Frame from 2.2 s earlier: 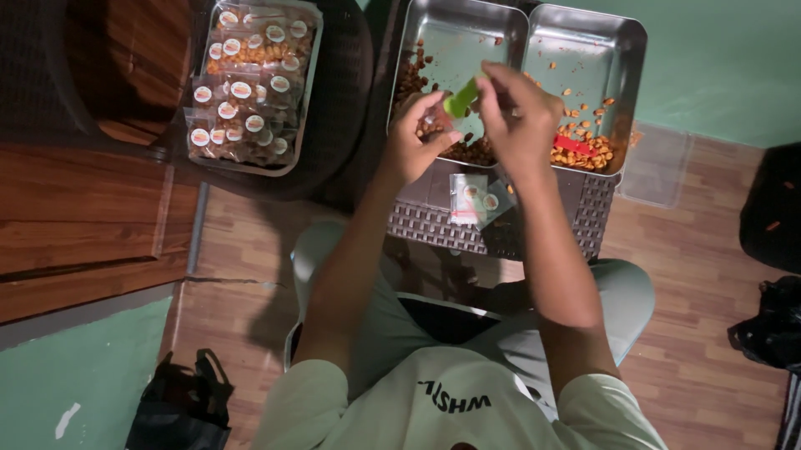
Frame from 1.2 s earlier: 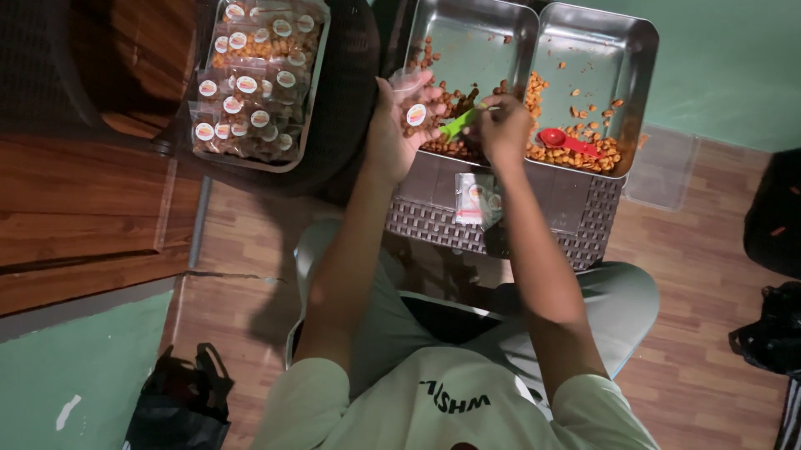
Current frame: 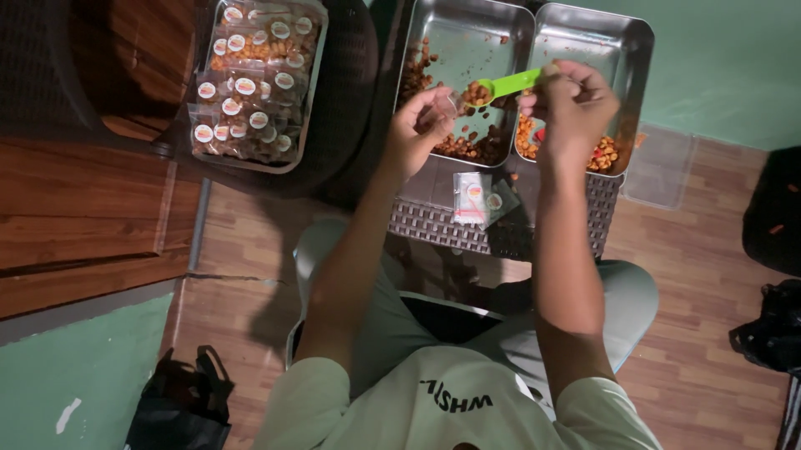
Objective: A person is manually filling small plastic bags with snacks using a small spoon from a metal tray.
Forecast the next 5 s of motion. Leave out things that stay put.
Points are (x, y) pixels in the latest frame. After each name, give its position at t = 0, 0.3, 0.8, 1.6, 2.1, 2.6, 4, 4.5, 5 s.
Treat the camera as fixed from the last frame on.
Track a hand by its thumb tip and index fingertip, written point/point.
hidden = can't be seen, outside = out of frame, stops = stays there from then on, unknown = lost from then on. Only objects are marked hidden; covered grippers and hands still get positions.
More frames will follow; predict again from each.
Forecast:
green plastic spoon: (503, 85) (493, 90) (491, 91) (497, 91) (482, 133) (471, 142) hidden hidden hidden
small zip bag of brown snacks: (437, 115) (439, 119) (439, 120) (438, 119) (432, 113) (438, 121) (464, 142) stops
left hand: (453, 120)/(449, 91) (459, 129)/(451, 93) (460, 130)/(453, 93) (462, 136)/(449, 92) (430, 91)/(446, 90) (433, 96)/(450, 101) (466, 131)/(466, 125) (471, 134)/(471, 130) (468, 134)/(470, 130)
right hand: (545, 70)/(548, 65) (532, 74)/(528, 67) (527, 73)/(520, 62) (535, 77)/(537, 68) (506, 124)/(502, 122) (495, 165)/(494, 164) (472, 135)/(476, 133) stops

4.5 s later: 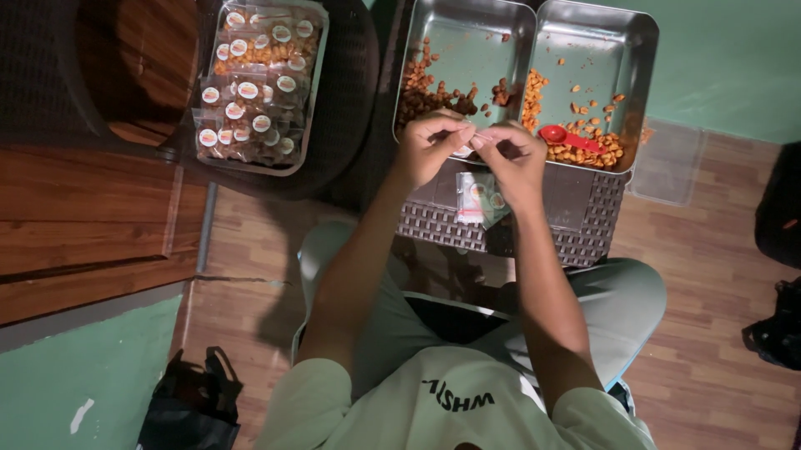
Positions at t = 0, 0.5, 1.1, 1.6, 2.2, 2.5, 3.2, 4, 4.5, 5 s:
small zip bag of brown snacks: (466, 145) (465, 146) (473, 141) (471, 143) (478, 140) (476, 142) (475, 125) (470, 127) (467, 123) (465, 137)
left hand: (472, 134)/(471, 130) (469, 134)/(471, 130) (483, 159)/(475, 135) (481, 159)/(474, 120) (479, 144)/(476, 128) (472, 137)/(474, 128) (468, 145)/(463, 113) (470, 143)/(461, 111) (466, 134)/(455, 113) (471, 145)/(462, 124)
right hand: (473, 139)/(479, 132) (472, 139)/(478, 134) (485, 142)/(490, 134) (481, 147)/(485, 134) (474, 144)/(479, 139) (475, 145)/(483, 136) (465, 155)/(477, 138) (474, 148)/(482, 133) (471, 146)/(472, 138) (488, 136)/(488, 127)

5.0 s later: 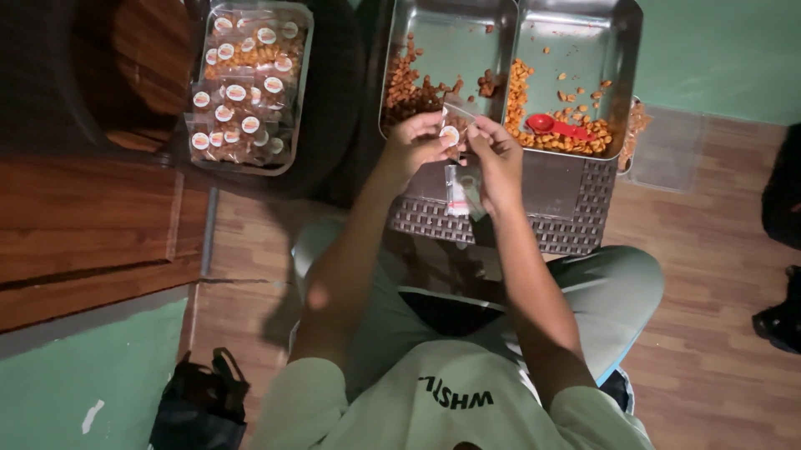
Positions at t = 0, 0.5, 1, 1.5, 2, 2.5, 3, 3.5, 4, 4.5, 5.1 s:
small zip bag of brown snacks: (452, 129) (422, 138) (305, 134) (260, 79) (253, 77) (270, 84) stops
small clear zip bag with round sticker: (485, 192) (485, 192) (485, 192) (485, 192) (485, 192) (485, 192) (485, 192) (485, 192) (497, 186) (510, 174) (496, 175)
left hand: (455, 136)/(448, 116) (429, 151)/(406, 122) (317, 149)/(288, 128) (267, 91)/(232, 56) (263, 89)/(232, 66) (348, 137)/(321, 122) (435, 190)/(430, 176) (437, 198)/(435, 183) (464, 219)/(465, 196) (464, 216)/(463, 202) (472, 219)/(459, 174)
right hand: (473, 127)/(474, 118) (438, 132)/(438, 126) (320, 125)/(322, 112) (275, 76)/(270, 50) (273, 72)/(248, 51) (393, 191)/(389, 176) (470, 221)/(476, 199) (474, 220)/(473, 209) (501, 192)/(502, 192) (521, 176)/(530, 173) (508, 174)/(503, 178)

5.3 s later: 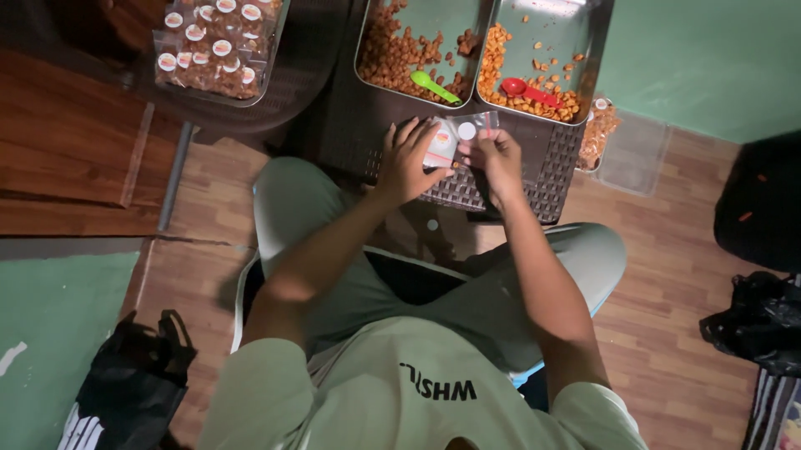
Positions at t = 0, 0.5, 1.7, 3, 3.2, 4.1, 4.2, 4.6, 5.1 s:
small clear zip bag with round sticker: (471, 130) (440, 148) (442, 149) (440, 140) (438, 140) (432, 161) (433, 160) (438, 153) (462, 136)
left hand: (450, 174)/(439, 124) (451, 156)/(446, 128) (445, 163)/(439, 133) (435, 153)/(436, 155) (436, 155)/(435, 156) (444, 192)/(445, 151) (445, 189)/(447, 150) (453, 172)/(449, 142) (477, 153)/(479, 123)
right hand: (481, 132)/(479, 135) (447, 167)/(446, 159) (450, 166)/(449, 160) (447, 165)/(448, 154) (444, 164)/(448, 153) (450, 176)/(439, 161) (452, 173)/(438, 156) (457, 168)/(443, 156) (486, 151)/(466, 144)

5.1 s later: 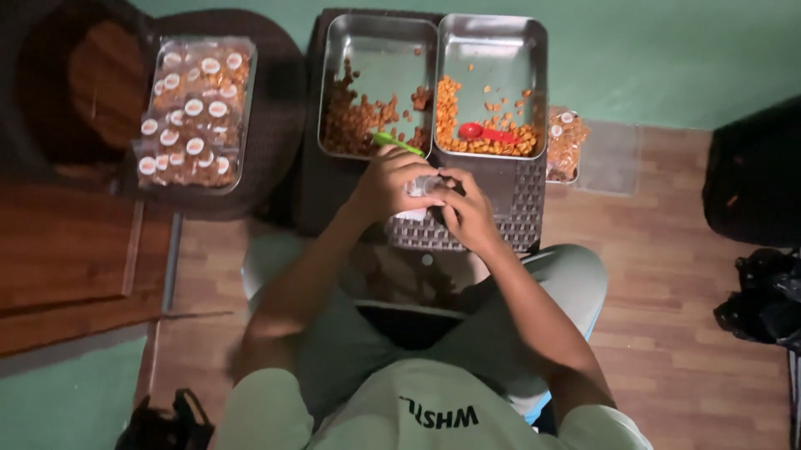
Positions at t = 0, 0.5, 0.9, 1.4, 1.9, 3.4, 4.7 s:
red plastic spoon: (486, 132) (486, 132) (483, 133) (494, 122) (506, 88) (515, 103) (513, 84)
small clear zip bag with round sticker: (423, 188) (406, 115) (403, 108) stops
left hand: (440, 200)/(435, 174) (426, 114)/(419, 101) (381, 80)/(410, 90) (388, 90)/(413, 90) (398, 88)/(414, 87) (420, 106)/(412, 93) (415, 104)/(414, 93)
right hand: (448, 196)/(428, 193) (503, 130)/(503, 125) (500, 147)/(503, 135) (514, 125)/(508, 118) (508, 89)/(523, 80) (539, 112)/(528, 107) (526, 96)/(520, 87)

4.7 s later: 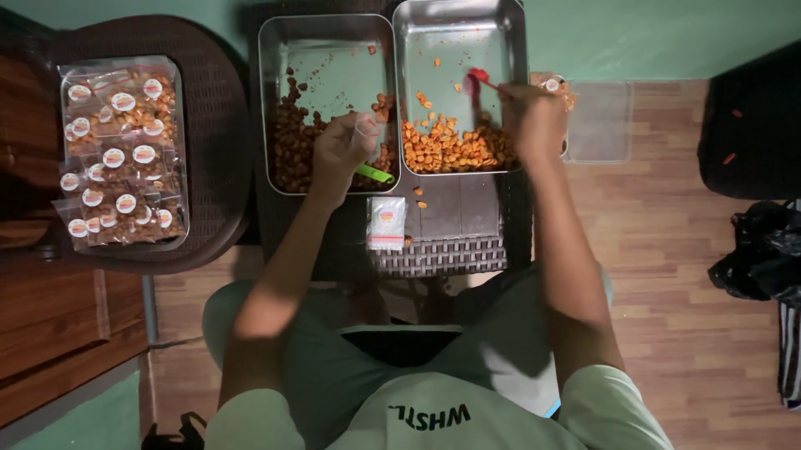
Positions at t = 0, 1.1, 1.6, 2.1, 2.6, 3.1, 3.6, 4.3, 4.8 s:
red plastic spoon: (489, 84) (459, 123) (452, 126) (519, 108) (511, 107) (474, 120) (446, 128) (467, 112) (450, 120)
small clear zip bag with round sticker: (362, 135) (366, 136) (366, 138) (369, 139) (374, 145) (374, 143) (377, 142) (383, 138) (387, 142)
left hand: (374, 136)/(373, 119) (375, 143)/(376, 123) (383, 140)/(375, 115) (381, 146)/(381, 126) (391, 156)/(386, 124) (397, 157)/(386, 123) (404, 156)/(386, 118) (409, 150)/(395, 117) (413, 153)/(400, 119)
right hand: (505, 97)/(497, 87) (493, 120)/(481, 121) (478, 135)/(469, 129) (537, 117)/(523, 107) (527, 101)/(527, 94) (489, 109)/(489, 102) (460, 126)/(456, 113) (491, 106)/(491, 98) (473, 114)/(471, 103)

